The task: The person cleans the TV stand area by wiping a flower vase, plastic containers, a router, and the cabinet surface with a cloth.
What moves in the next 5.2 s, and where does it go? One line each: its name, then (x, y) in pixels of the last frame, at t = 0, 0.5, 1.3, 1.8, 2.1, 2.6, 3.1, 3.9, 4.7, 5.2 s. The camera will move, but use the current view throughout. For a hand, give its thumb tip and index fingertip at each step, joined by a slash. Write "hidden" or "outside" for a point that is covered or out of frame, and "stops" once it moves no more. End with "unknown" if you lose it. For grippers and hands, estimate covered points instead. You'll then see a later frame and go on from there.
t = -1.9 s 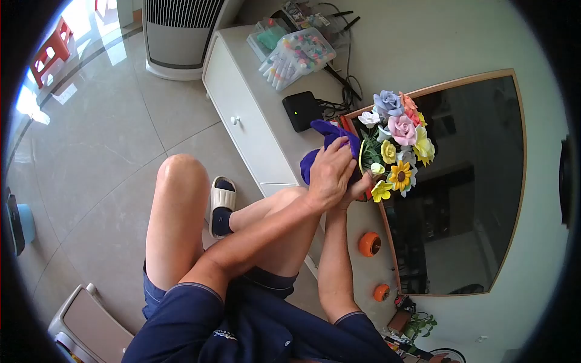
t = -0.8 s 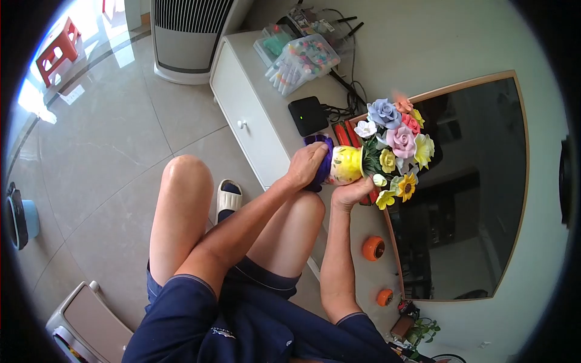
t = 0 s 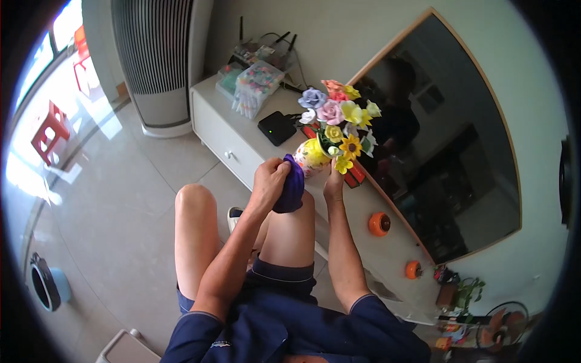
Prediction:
purple cloth: (290, 186) (321, 214) (326, 162) (315, 162) (315, 165) (315, 171) (312, 178) (314, 164) (306, 171) (304, 178)
left hand: (285, 164)/(287, 169) (329, 201)/(325, 190) (312, 173)/(311, 159) (312, 160)/(320, 144) (319, 165)/(323, 139) (319, 154)/(313, 151) (321, 153)/(314, 152) (317, 150)/(322, 139) (315, 152)/(317, 137) (313, 153)/(319, 142)
right hand: (331, 158)/(330, 146) (321, 210)/(317, 198) (336, 152)/(333, 141) (317, 166)/(332, 154) (328, 150)/(334, 145) (326, 155)/(330, 148) (324, 160)/(320, 153) (323, 152)/(335, 141) (309, 171)/(325, 153) (314, 176)/(318, 161)

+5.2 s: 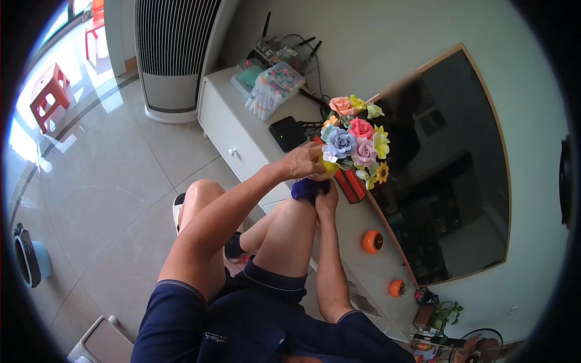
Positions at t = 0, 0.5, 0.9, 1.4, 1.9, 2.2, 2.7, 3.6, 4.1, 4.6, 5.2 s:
vase of colorful artificial flowers: (348, 149) (347, 148) (347, 148) (347, 149) (349, 149) (359, 156) (347, 152) (344, 153) (345, 148) (343, 155) (363, 174)
purple cloth: (309, 190) (312, 202) (289, 191) (306, 151) (302, 148) (306, 142) (302, 141) (297, 155) (307, 146) (297, 158) (305, 172)
left hand: (325, 169)/(331, 158) (307, 166)/(295, 161) (286, 167)/(292, 164) (302, 145)/(301, 138) (322, 162)/(322, 144) (328, 140)/(326, 143) (325, 141)/(326, 139) (299, 152)/(297, 154) (318, 144)/(316, 144) (299, 155)/(295, 156) (312, 170)/(308, 171)
right hand: (319, 189)/(324, 174) (326, 196)/(334, 180) (308, 193)/(323, 170) (348, 171)/(347, 153) (356, 167)/(350, 152) (361, 182)/(366, 169) (357, 169)/(360, 157) (351, 171)/(360, 161) (340, 162)/(342, 155) (350, 172)/(354, 163) (369, 189)/(367, 174)

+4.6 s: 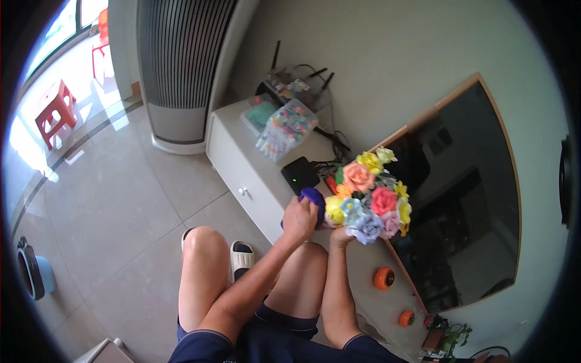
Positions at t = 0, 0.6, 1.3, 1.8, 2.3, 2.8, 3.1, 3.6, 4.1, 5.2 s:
vase of colorful artificial flowers: (359, 201) (376, 217) (378, 213) stops
purple cloth: (310, 204) (319, 218) (323, 217) (315, 241) (302, 231) (284, 237) (280, 240) (269, 241) (266, 242) (316, 155)
left hand: (313, 202)/(308, 201) (327, 217)/(322, 216) (324, 211)/(325, 207) (311, 235)/(303, 237) (279, 212)/(278, 209) (277, 212)/(273, 204) (274, 178)/(266, 164) (296, 152)/(280, 113) (298, 148)/(288, 109) (278, 157)/(255, 115)
right hand: (365, 218)/(368, 206) (383, 232)/(381, 215) (330, 253)/(338, 241) (316, 249)/(325, 228) (310, 235)/(313, 221) (284, 238)/(286, 224) (277, 242)/(280, 225) (267, 246)/(272, 225) (263, 247)/(269, 226) (329, 152)/(342, 133)

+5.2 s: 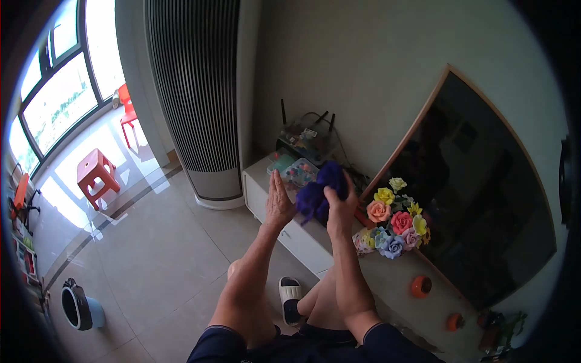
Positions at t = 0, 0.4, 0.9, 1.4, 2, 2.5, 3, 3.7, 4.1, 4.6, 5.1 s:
purple cloth: (320, 191) (292, 173) (286, 176) (296, 173) (316, 168) (295, 174) (309, 212) (283, 259) (287, 261) (282, 264) (275, 263)
clear plastic box of markers: (299, 176) (287, 188) (286, 187) (286, 181) (291, 181) (285, 186) (298, 177) (336, 179) (288, 200) (199, 278) (201, 297)
left hand: (299, 198)/(274, 169) (301, 198)/(275, 172) (296, 195)/(276, 171) (299, 196)/(277, 172) (300, 200)/(276, 171) (297, 198)/(277, 171) (301, 197)/(277, 168) (300, 199)/(302, 166) (248, 219)/(232, 189) (201, 288)/(181, 277) (213, 310)/(190, 302)
right hand: (327, 186)/(337, 169) (292, 173)/(295, 166) (282, 186)/(287, 176) (287, 184)/(294, 177) (317, 166)/(324, 163) (296, 166)/(302, 165) (306, 219)/(312, 215) (279, 255)/(282, 250) (282, 259)/(285, 252) (278, 262)/(280, 256) (271, 265)/(273, 259)

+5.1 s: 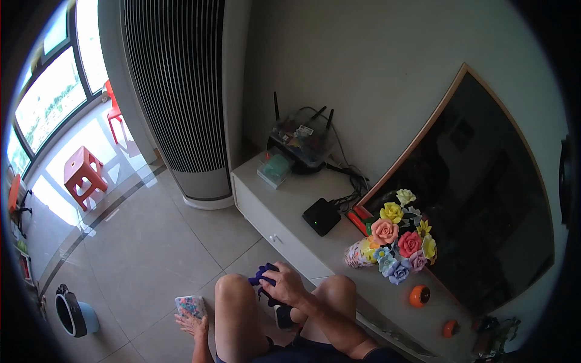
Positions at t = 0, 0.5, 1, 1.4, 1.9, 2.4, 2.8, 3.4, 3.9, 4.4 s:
purple cloth: (266, 279) (250, 259) (256, 249) (254, 252) (257, 256) (260, 259) (274, 279) (293, 305) (299, 319) (294, 318)
clear plastic box of markers: (190, 308) (207, 306) (207, 306) (207, 306) (207, 306) (207, 306) hidden hidden hidden hidden
left hand: (204, 318)/(180, 309) (192, 231)/(174, 219) (275, 174)/(254, 147) (287, 183)/(255, 160) (291, 187)/(256, 172) (282, 182)/(257, 167) (273, 181)/(259, 162) (268, 180)/(253, 164) (266, 185)/(258, 180) (264, 188)/(259, 186)
right hand: (261, 281)/(264, 274) (243, 257)/(245, 251) (254, 258)/(257, 253) (253, 262)/(255, 258) (258, 268)/(257, 261) (257, 270)/(259, 267) (254, 271)/(255, 266) (286, 295)/(287, 294) (290, 313)/(291, 314) (285, 310)/(288, 309)

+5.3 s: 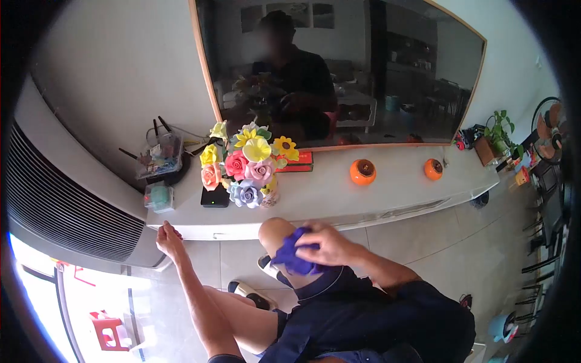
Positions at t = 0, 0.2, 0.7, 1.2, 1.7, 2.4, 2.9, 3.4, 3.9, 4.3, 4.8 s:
purple cloth: (297, 253) (326, 201) (324, 184) stops
right hand: (299, 253)/(297, 245) (330, 198)/(333, 191) (318, 202)/(323, 188) stops

